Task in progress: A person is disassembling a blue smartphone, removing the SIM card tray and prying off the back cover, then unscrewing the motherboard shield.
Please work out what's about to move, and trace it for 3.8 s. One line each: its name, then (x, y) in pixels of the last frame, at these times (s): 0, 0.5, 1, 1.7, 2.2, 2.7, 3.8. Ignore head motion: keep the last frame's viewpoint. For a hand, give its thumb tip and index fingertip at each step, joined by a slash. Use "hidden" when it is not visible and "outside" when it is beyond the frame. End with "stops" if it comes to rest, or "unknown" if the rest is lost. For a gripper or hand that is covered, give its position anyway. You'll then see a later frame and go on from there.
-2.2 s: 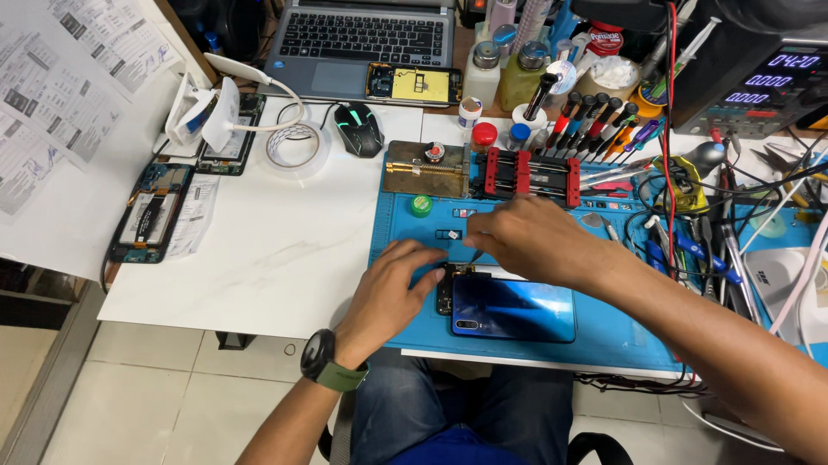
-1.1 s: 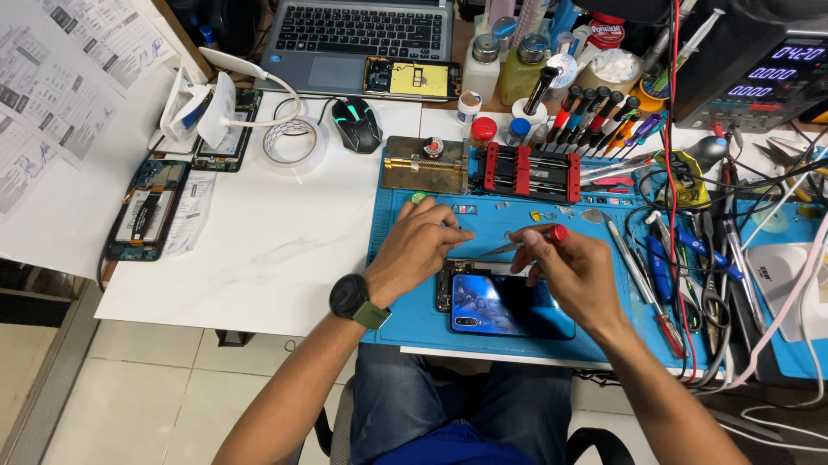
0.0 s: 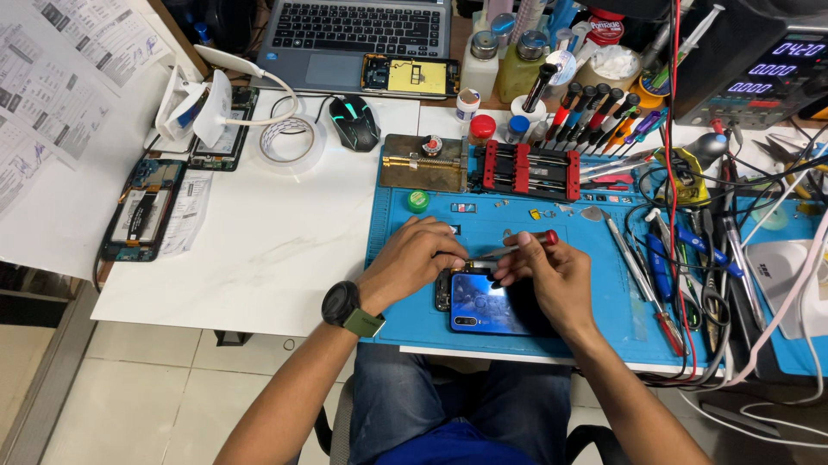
blue phone back cover with black inner side: (508, 304) (508, 304) (508, 304) (508, 304) (508, 304) (508, 304) (497, 324)
red-capped precision screwdriver: (517, 247) (520, 249) (516, 247) (509, 233) (521, 248) (496, 253) (524, 284)
left hand: (468, 266)/(465, 268) (470, 264)/(469, 265) (467, 263)/(471, 263) (472, 265)/(459, 266) (448, 242)/(464, 243) (439, 312)/(442, 259) (439, 314)/(442, 256)
right hand: (523, 239)/(506, 249) (527, 243)/(512, 252) (519, 241)/(504, 250) (511, 225)/(503, 243) (500, 209)/(504, 257) (456, 223)/(481, 259) (512, 308)/(500, 277)

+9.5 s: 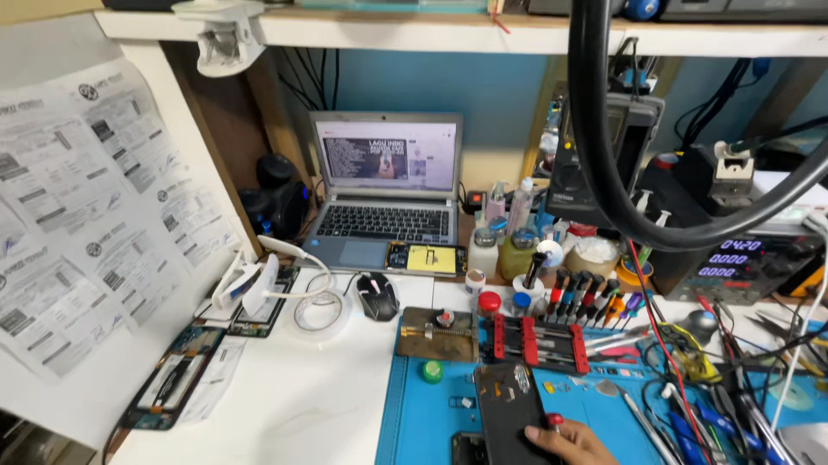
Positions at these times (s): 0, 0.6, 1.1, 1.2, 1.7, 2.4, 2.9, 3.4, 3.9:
blue phone back cover with black inner side: (514, 416) (530, 445) (526, 443) (524, 450) (456, 454) outside stops
red-capped precision screwdriver: (555, 424) (565, 429) (562, 429) (559, 437) (605, 434) (608, 461) (503, 429) (484, 436) (488, 437)
opened smartphone body with white battery: (471, 451) (471, 451) (471, 451) (471, 451) (471, 451) (471, 451) outside outside outside
left hand: (50, 423)/(107, 380) (292, 336)/(325, 316) (430, 420)/(447, 398) (458, 443)/(481, 426) outside/(432, 446) outside/(362, 450) outside/(462, 415) outside/(470, 423) outside/(479, 435)
right hand: (526, 427)/(561, 449) (537, 440)/(527, 452) (535, 442)/(522, 454) (532, 446)/(518, 453) (599, 441)/(561, 428) outside/(579, 440) (497, 429)/(499, 380) (490, 433)/(481, 418) (486, 450)/(480, 432)

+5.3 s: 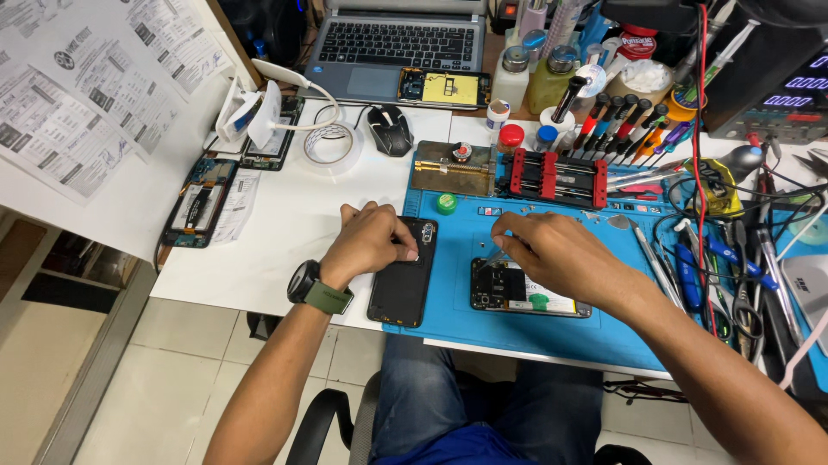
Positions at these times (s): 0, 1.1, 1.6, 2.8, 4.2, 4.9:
blue phone back cover with black inner side: (402, 275) (402, 275) (402, 275) (402, 275) (431, 248) (406, 239)
small green-lidded jar: (445, 203) (445, 203) (445, 203) (445, 203) (445, 203) (463, 193)
left hand: (413, 264)/(411, 260) (446, 252)/(439, 252) (447, 255)/(444, 256) (454, 242)/(447, 245) (445, 264)/(411, 216) (465, 209)/(462, 170)

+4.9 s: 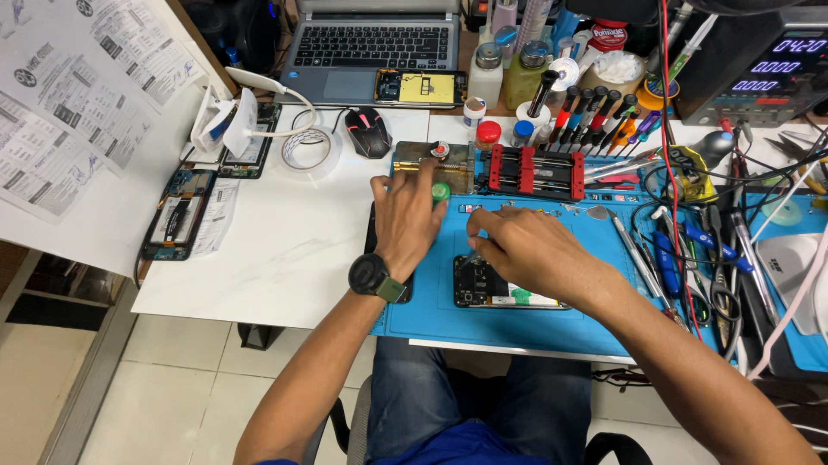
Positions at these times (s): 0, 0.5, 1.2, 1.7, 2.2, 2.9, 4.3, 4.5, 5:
red-capped precision screwdriver: (475, 252) (472, 254) (454, 252) (470, 244) (464, 250) (452, 243) (496, 267) stops
left hand: (443, 207)/(437, 169) (437, 204)/(436, 174) (445, 270)/(451, 260) (428, 263)/(425, 266) (400, 263)/(402, 262) (444, 260)/(452, 251) (405, 255)/(407, 250) (433, 266)/(436, 261) (460, 291)/(474, 288)
right hand: (482, 251)/(474, 241) (480, 246)/(470, 236) (465, 255)/(466, 255) (475, 241)/(477, 246) (464, 240)/(465, 241) (465, 251)/(459, 239) (505, 262)/(504, 267) (497, 267)/(500, 270) (493, 273)/(492, 263)

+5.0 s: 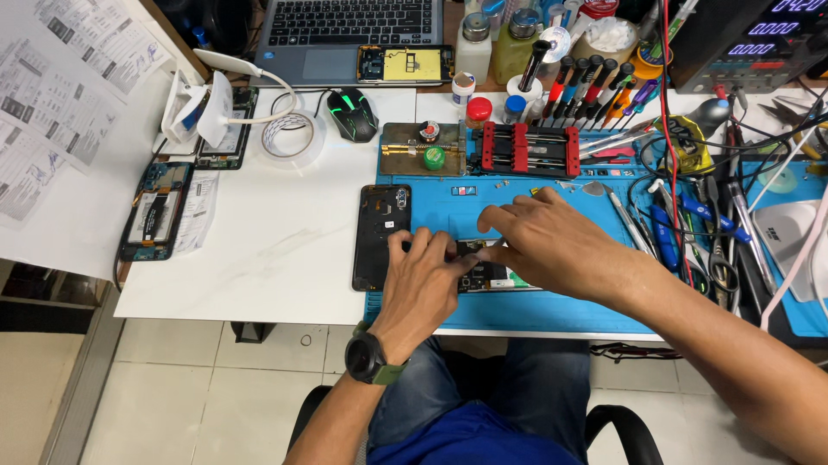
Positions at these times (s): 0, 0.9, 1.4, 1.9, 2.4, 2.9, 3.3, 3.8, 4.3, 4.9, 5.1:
left hand: (457, 277)/(471, 272) (470, 319)/(432, 330) (477, 269)/(468, 272) (342, 256)/(340, 263) (262, 286)/(265, 255) (221, 286)/(250, 249) (295, 254)/(296, 242) (475, 265)/(467, 251) (454, 239)/(460, 232) (484, 268)/(478, 261) (450, 250)/(443, 248)
right hand: (491, 257)/(489, 247) (500, 248)/(485, 232) (501, 247)/(482, 225) (497, 251)/(481, 229) (496, 250)/(488, 237) (495, 246)/(487, 240) (498, 244)/(485, 233) (490, 251)/(488, 238) (489, 247)/(485, 234) (504, 236)/(503, 242) (499, 232)/(501, 240)

